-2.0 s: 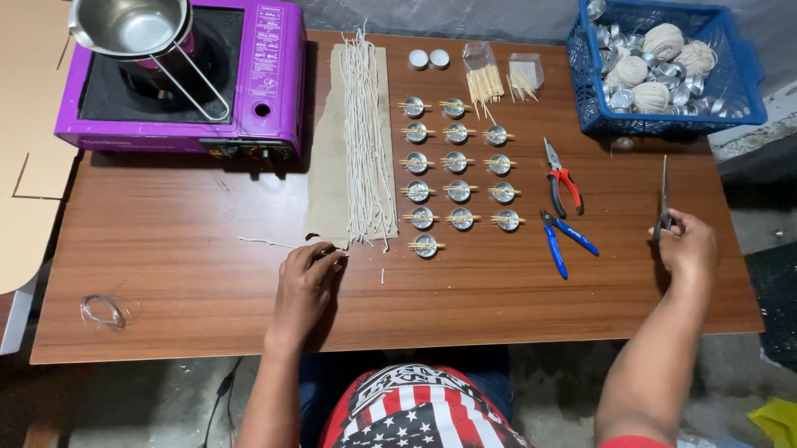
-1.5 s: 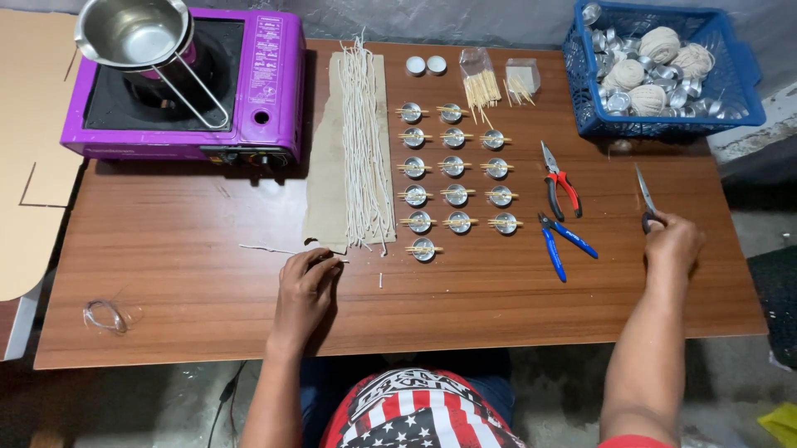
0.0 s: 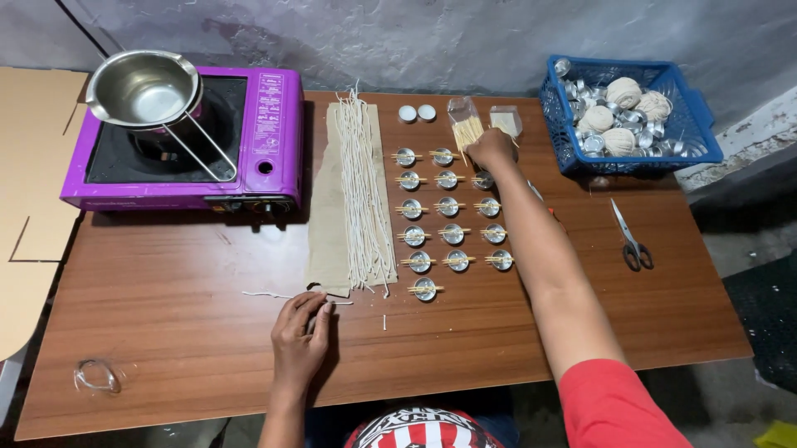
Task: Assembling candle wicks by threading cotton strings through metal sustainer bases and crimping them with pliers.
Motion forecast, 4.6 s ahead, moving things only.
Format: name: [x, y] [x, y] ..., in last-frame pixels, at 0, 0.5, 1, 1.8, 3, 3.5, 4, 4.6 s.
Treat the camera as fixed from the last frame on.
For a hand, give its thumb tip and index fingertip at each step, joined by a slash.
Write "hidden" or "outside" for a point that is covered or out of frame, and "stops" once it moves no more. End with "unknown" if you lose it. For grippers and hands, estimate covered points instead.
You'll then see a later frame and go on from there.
wooden toothpicks held together: hidden hidden hidden [496, 156] [401, 309] [407, 316] stops
left hand: [325, 305]/[324, 296] [324, 306]/[321, 295] [323, 306]/[322, 296] [323, 310]/[319, 298] [401, 310]/[396, 301] [394, 309]/[389, 301] [391, 310]/[384, 300] [392, 315]/[384, 301]
right hand: [465, 148]/[480, 153] [470, 148]/[481, 148] [473, 165]/[479, 161] [501, 166]/[503, 166] [407, 318]/[404, 307] [416, 326]/[410, 317] [416, 319]/[410, 308] [419, 323]/[416, 317]

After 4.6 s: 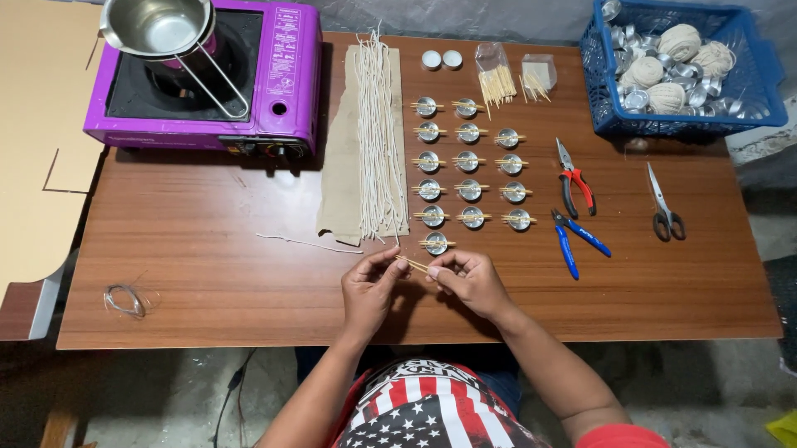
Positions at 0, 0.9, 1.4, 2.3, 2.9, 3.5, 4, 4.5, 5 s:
wooden toothpicks held together: [417, 265] [418, 268] [418, 263] [388, 238] [383, 242] [379, 239] [415, 261] [422, 277] [421, 277]
left hand: [403, 263]/[396, 249] [407, 265]/[400, 249] [406, 261]/[401, 248] [376, 238]/[372, 229] [372, 241]/[367, 234] [366, 243]/[363, 236] [402, 260]/[395, 243] [406, 270]/[402, 257] [411, 271]/[403, 254]
right hand: [430, 273]/[427, 267] [427, 277]/[427, 268] [430, 274]/[429, 263] [560, 128]/[554, 129] [498, 113]/[502, 110] [518, 117]/[517, 125] [438, 282]/[437, 275] [435, 295]/[436, 289] [428, 284]/[425, 277]

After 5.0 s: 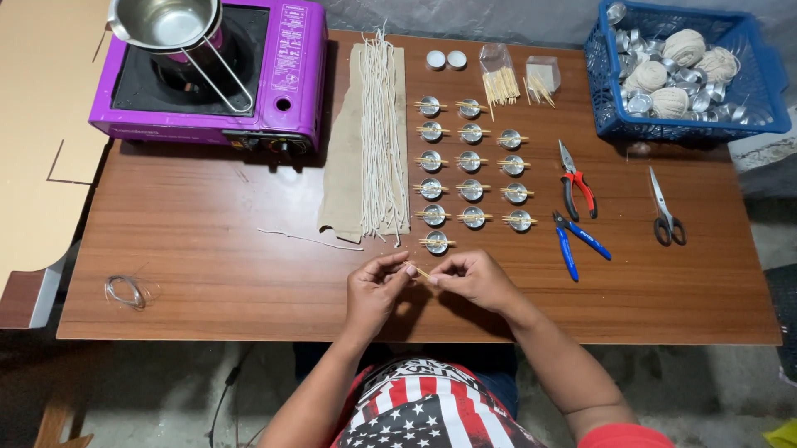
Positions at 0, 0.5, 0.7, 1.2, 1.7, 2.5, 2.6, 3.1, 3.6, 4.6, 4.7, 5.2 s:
left hand: [412, 268]/[405, 251] [420, 269]/[412, 253] [420, 270]/[409, 248] [412, 268]/[401, 252] [414, 280]/[421, 276] [400, 267]/[402, 265] [401, 268]/[403, 267] [403, 271]/[404, 268] [402, 271]/[401, 268] [422, 278]/[425, 274] stops
right hand: [429, 281]/[427, 274] [431, 284]/[428, 275] [431, 285]/[428, 279] [426, 280]/[423, 274] [436, 280]/[435, 278] [602, 214]/[599, 197] [602, 211]/[598, 196] [598, 200]/[600, 203] [627, 194]/[629, 195] [445, 279]/[436, 275] [439, 283]/[430, 279] [431, 285]/[424, 287]

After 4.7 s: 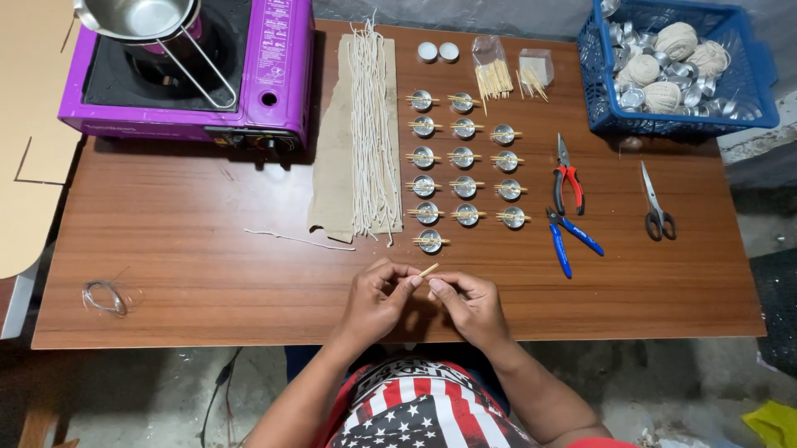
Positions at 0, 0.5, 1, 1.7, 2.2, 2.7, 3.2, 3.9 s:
wooden toothpicks held together: [427, 271] [429, 277] [428, 287] [427, 314] [427, 279] [428, 281] [439, 300] [436, 318]
left hand: [420, 280]/[421, 274] [419, 283]/[420, 280] [419, 292]/[420, 292] [422, 319]/[422, 319] [417, 287]/[419, 283] [420, 287]/[424, 280] [427, 304]/[430, 303] [435, 329]/[439, 326]
right hand: [435, 283]/[426, 280] [426, 285]/[419, 287] [424, 295]/[417, 297] [439, 306]/[433, 303] [423, 292]/[419, 286] [430, 295]/[427, 294] [438, 305]/[438, 304] [448, 309]/[444, 309]

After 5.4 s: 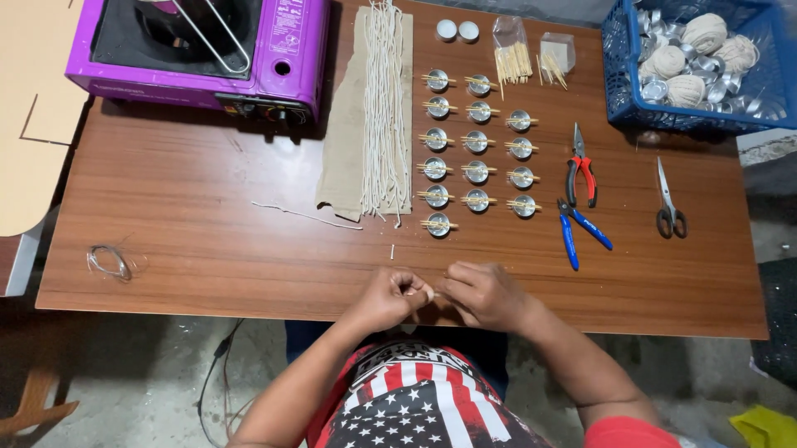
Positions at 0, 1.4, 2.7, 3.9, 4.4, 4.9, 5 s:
blue-handled wire cutters: [574, 227] [572, 218] [577, 229] [472, 256] [473, 258] [504, 256] [521, 249]
wooden toothpicks held together: [433, 292] [416, 245] [398, 232] [449, 222] [453, 224] stops
left hand: [430, 298]/[432, 299] [410, 254]/[411, 248] [392, 243]/[393, 237] [449, 230]/[450, 224] stops
right hand: [441, 291]/[443, 293] [573, 215]/[581, 206] [561, 252]/[594, 232] [456, 274]/[469, 241] [458, 272]/[470, 247] [484, 270]/[495, 247] [505, 263]/[518, 241]

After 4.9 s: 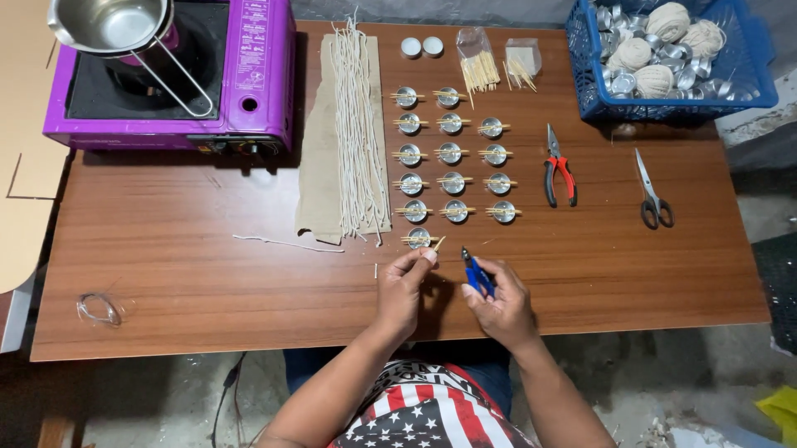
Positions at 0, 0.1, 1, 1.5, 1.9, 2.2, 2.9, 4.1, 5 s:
blue-handled wire cutters: [477, 273] [496, 263] [577, 230] [577, 242] stops
wooden toothpicks held together: [437, 245] [436, 243] [413, 274] [409, 293] [405, 306] [402, 313] [403, 318] stops
left hand: [433, 253]/[434, 248] [431, 252]/[431, 247] [403, 283]/[406, 280] [399, 298]/[402, 293] [398, 309]/[404, 305] [398, 313]/[402, 308] [399, 319]/[397, 316] [405, 321]/[400, 313] [402, 326]/[403, 318]
right hand: [466, 285]/[475, 261] [487, 275]/[498, 252] [563, 246]/[589, 220] [418, 292]/[413, 286] [414, 297]/[412, 300] [413, 302]/[413, 306] [409, 310]/[406, 314] [419, 302]/[415, 302] [415, 308]/[409, 311]

